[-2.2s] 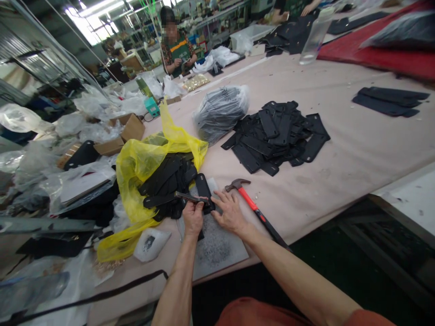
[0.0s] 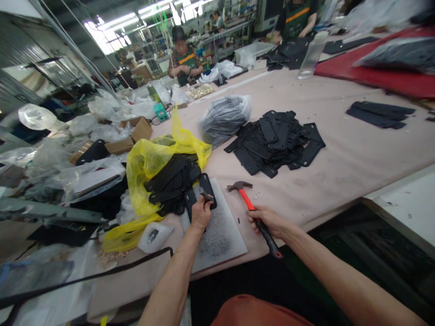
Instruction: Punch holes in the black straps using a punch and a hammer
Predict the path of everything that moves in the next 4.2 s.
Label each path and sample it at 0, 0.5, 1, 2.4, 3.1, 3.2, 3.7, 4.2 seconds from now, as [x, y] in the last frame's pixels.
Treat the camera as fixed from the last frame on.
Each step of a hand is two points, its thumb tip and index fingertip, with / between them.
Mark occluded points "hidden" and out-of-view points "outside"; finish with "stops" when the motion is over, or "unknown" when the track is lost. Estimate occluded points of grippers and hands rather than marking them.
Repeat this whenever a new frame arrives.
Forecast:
red and black claw hammer: [255, 214] [362, 77] [228, 189] [249, 203] stops
metal hole punch: [205, 196] [203, 198] [205, 199] [189, 198] [197, 197] stops
left hand: [209, 202]/[212, 198] [209, 203]/[211, 200] [210, 203]/[212, 200] [198, 203]/[201, 201] [203, 205]/[205, 200] [203, 205]/[206, 200] [202, 204]/[205, 200] [201, 203]/[203, 199]
right hand: [248, 215]/[249, 217] [290, 143]/[275, 151] [237, 191]/[244, 197] [218, 191]/[217, 187] [215, 205]/[213, 203] [215, 204]/[213, 204] [227, 212]/[224, 205] [289, 271]/[285, 277]

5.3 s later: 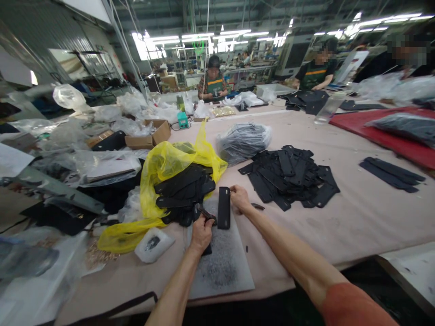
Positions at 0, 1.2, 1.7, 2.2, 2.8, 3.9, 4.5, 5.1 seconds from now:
metal hole punch: [205, 214] hidden [189, 211] [184, 220] [198, 222] [211, 208] [211, 210] [217, 210]
black strap: [200, 226] hidden [213, 235] [210, 225] [223, 231] [227, 244] stops

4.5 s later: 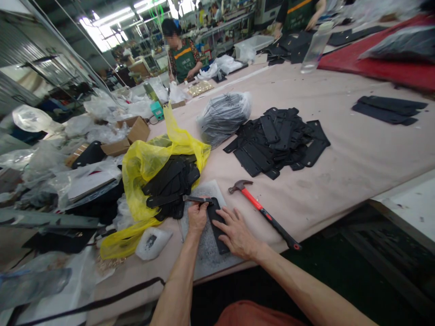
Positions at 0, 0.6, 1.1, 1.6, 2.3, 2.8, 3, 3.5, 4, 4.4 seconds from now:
red and black claw hammer: [262, 211] [262, 211] [262, 211] [261, 209] [261, 162] [254, 180] [252, 185] [268, 209] stops
metal hole punch: [196, 199] [203, 198] [206, 197] [208, 196] [210, 195] [211, 195] [210, 195] [208, 197] [196, 196] [194, 202]

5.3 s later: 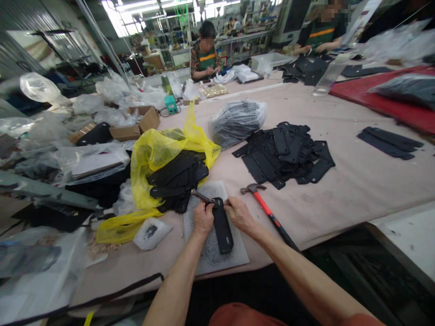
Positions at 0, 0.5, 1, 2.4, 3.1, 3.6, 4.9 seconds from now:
red and black claw hammer: [271, 215] [271, 215] [271, 215] [271, 215] [271, 215] [271, 215] [335, 145]
metal hole punch: [203, 197] [203, 197] [203, 198] [200, 199] [204, 202] [209, 202] [216, 198]
black strap: [222, 226] [222, 225] [222, 225] [213, 195] stops
right hand: [227, 206]/[226, 209] [311, 255]/[307, 258] unknown

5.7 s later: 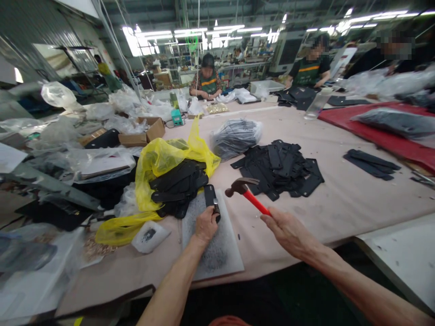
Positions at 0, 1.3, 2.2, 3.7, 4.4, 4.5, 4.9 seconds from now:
red and black claw hammer: [263, 209] [270, 231] stops
metal hole punch: [215, 206] [199, 205] [200, 205] [192, 206] stops
left hand: [216, 215]/[219, 214] [206, 211]/[209, 209] [206, 212]/[208, 209] [201, 209]/[202, 209] stops
right hand: [263, 220]/[268, 228] [221, 220]/[218, 216] [223, 219]/[219, 220] [219, 217]/[223, 205] unknown

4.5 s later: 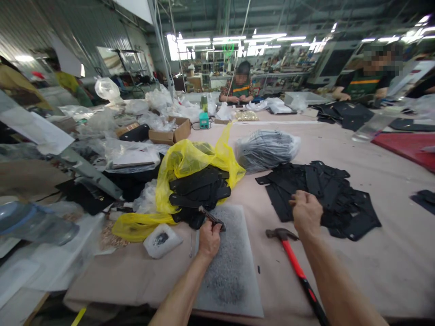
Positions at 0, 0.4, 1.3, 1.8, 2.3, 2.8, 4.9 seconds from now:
metal hole punch: [212, 218] [212, 218] [215, 219] [214, 218] [220, 224] [233, 237] hidden
bunch of black straps: [200, 190] [195, 193] [199, 196] [200, 200] stops
left hand: [218, 224]/[220, 224] [217, 225]/[220, 225] [219, 227]/[222, 222] [218, 226]/[221, 221] [221, 231]/[225, 226] [224, 240]/[232, 233] unknown
right hand: [286, 191]/[284, 190] [206, 189]/[204, 179] [198, 198]/[192, 182] [206, 202]/[193, 181] [215, 211]/[204, 193] [215, 201]/[205, 196] [214, 210]/[212, 207]

